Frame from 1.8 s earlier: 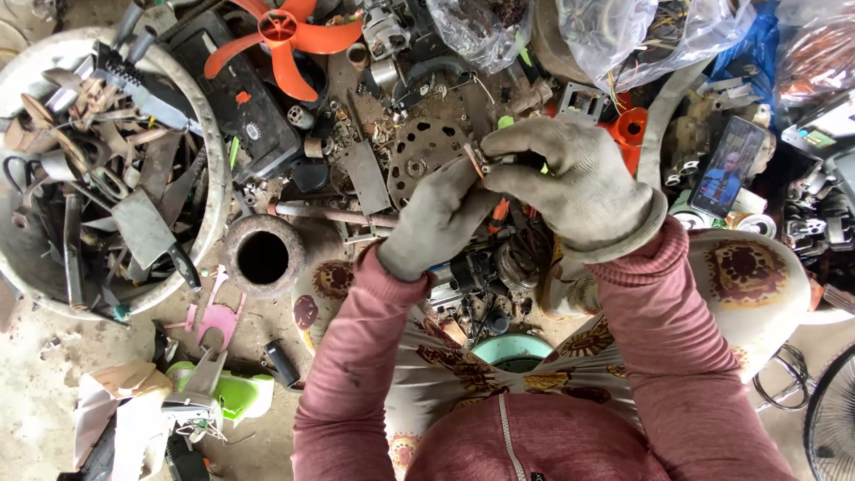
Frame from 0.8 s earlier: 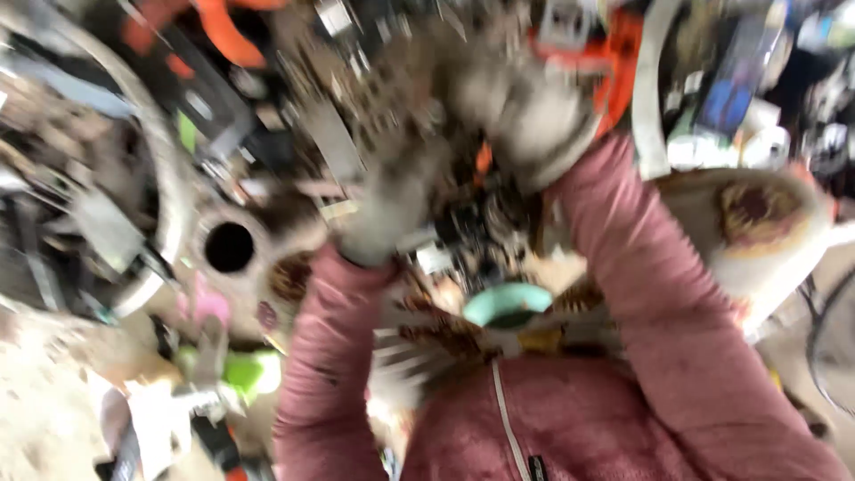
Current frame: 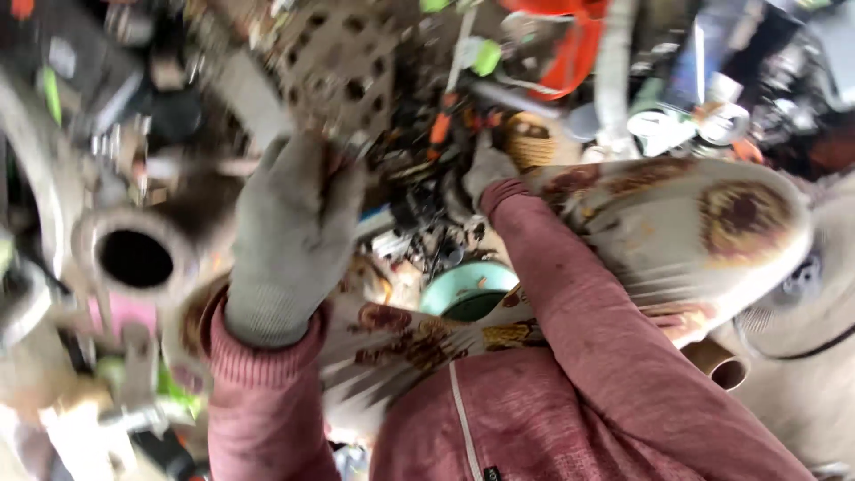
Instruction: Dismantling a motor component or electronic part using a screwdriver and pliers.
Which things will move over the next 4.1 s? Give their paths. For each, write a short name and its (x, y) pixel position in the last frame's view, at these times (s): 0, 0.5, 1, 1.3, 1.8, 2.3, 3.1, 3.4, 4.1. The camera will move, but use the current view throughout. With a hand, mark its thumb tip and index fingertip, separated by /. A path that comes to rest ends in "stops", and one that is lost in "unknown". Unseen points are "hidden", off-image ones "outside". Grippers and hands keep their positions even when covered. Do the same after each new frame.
small copper-wound motor part: (334, 158) (351, 139) (381, 150) (429, 159) (424, 176) (474, 193) (481, 169) (486, 189) (495, 191)
large metal scissors: hidden (566, 103) (495, 207) (509, 211) (524, 231) (520, 225) (532, 218) (533, 226) (529, 217)
left hand: (347, 161)/(340, 167) (371, 152)/(367, 115) (352, 171)/(360, 125) (396, 176)/(426, 153) (395, 205)/(421, 183) (458, 213)/(473, 210) (478, 195)/(492, 158) (481, 208)/(504, 203) (482, 201)/(498, 192)
right hand: (476, 171)/(492, 129) (564, 140)/(546, 92) (499, 275)/(486, 218) (509, 270)/(494, 221) (558, 288)/(496, 245) (513, 280)/(498, 210) (550, 283)/(499, 218) (514, 279)/(501, 203) (509, 274)/(491, 224)

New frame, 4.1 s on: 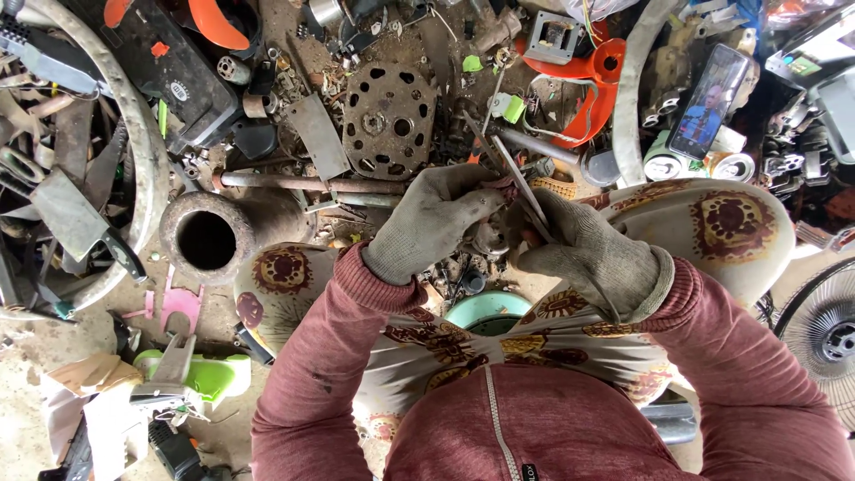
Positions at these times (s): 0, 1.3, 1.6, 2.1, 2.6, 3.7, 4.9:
small copper-wound motor part: (506, 187) (507, 187) (507, 185) (509, 187) (529, 166) (515, 191) (494, 187)
large metal scissors: (537, 215) (532, 217) (532, 216) (533, 217) (561, 190) (540, 222) (529, 228)
left hand: (494, 194)/(509, 190) (495, 201)/(516, 194) (499, 199)/(519, 187) (499, 204)/(506, 214) (406, 150)/(429, 157) (510, 206)/(525, 210) (490, 200)/(499, 212)
right hand: (519, 264)/(504, 222) (513, 264)/(501, 197) (512, 260)/(498, 193) (517, 269)/(502, 221) (531, 249)/(513, 178) (522, 272)/(499, 218) (512, 273)/(492, 228)

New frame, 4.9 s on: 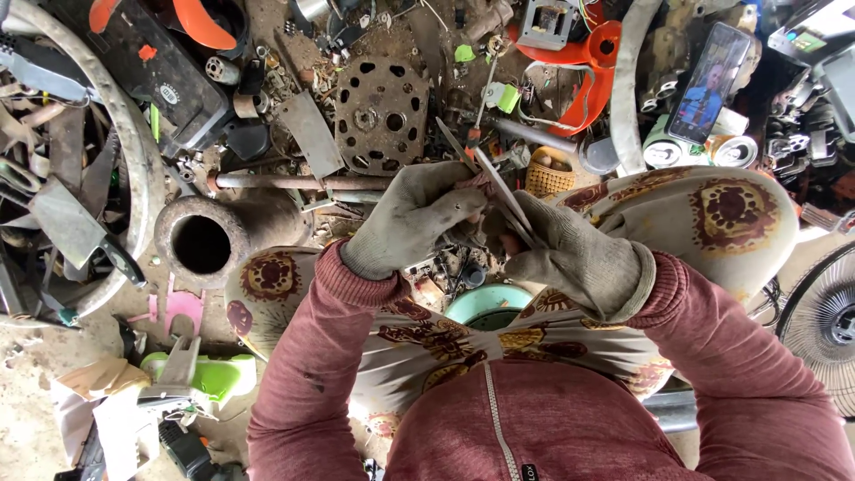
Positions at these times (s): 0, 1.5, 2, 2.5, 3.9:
small copper-wound motor part: (481, 182) (491, 190) (485, 202) (493, 187) (490, 188)
left hand: (477, 196)/(487, 206) (481, 217)/(501, 214) (475, 206)/(491, 210) (483, 198)/(499, 204) (469, 212)/(491, 209)
right hand: (502, 269)/(481, 223) (496, 278)/(492, 235) (499, 278)/(500, 245) (524, 281)/(486, 215) (492, 283)/(491, 237)

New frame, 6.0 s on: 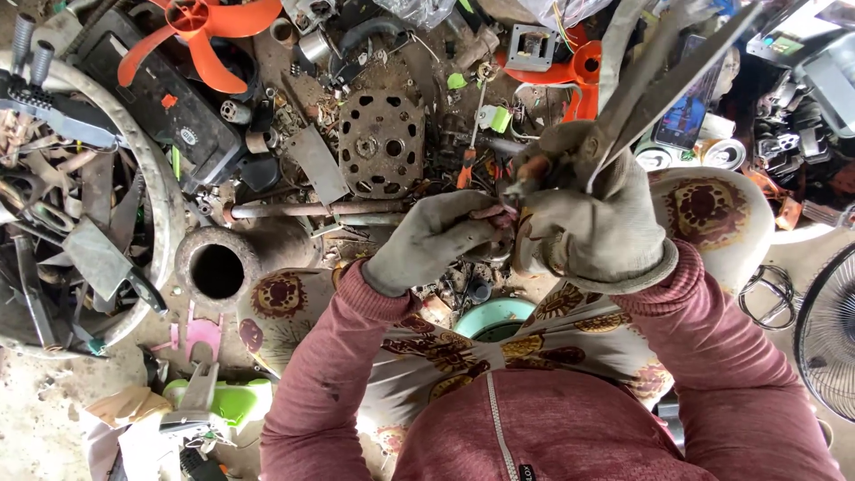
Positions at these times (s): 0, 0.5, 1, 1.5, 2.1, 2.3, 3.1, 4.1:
small copper-wound motor part: (505, 214) (457, 184) (445, 184) (450, 184) (452, 181) (448, 176) (517, 209) (520, 218)
large metal scissors: (608, 154) (554, 232) (551, 250) (568, 260) (565, 249) (555, 253) (624, 166) (599, 157)
left hand: (488, 226)/(506, 219) (436, 218)/(453, 204) (430, 218)/(440, 203) (434, 210)/(440, 196) (439, 206)/(439, 189) (438, 204)/(435, 187) (494, 247)/(501, 226) (500, 238)/(516, 201)
right hand: (531, 203)/(547, 145) (558, 301)/(532, 266) (554, 316)/(523, 274) (571, 318)/(531, 272) (577, 300)/(555, 272) (551, 294)/(556, 267) (548, 226)/(566, 169) (542, 216)/(552, 176)

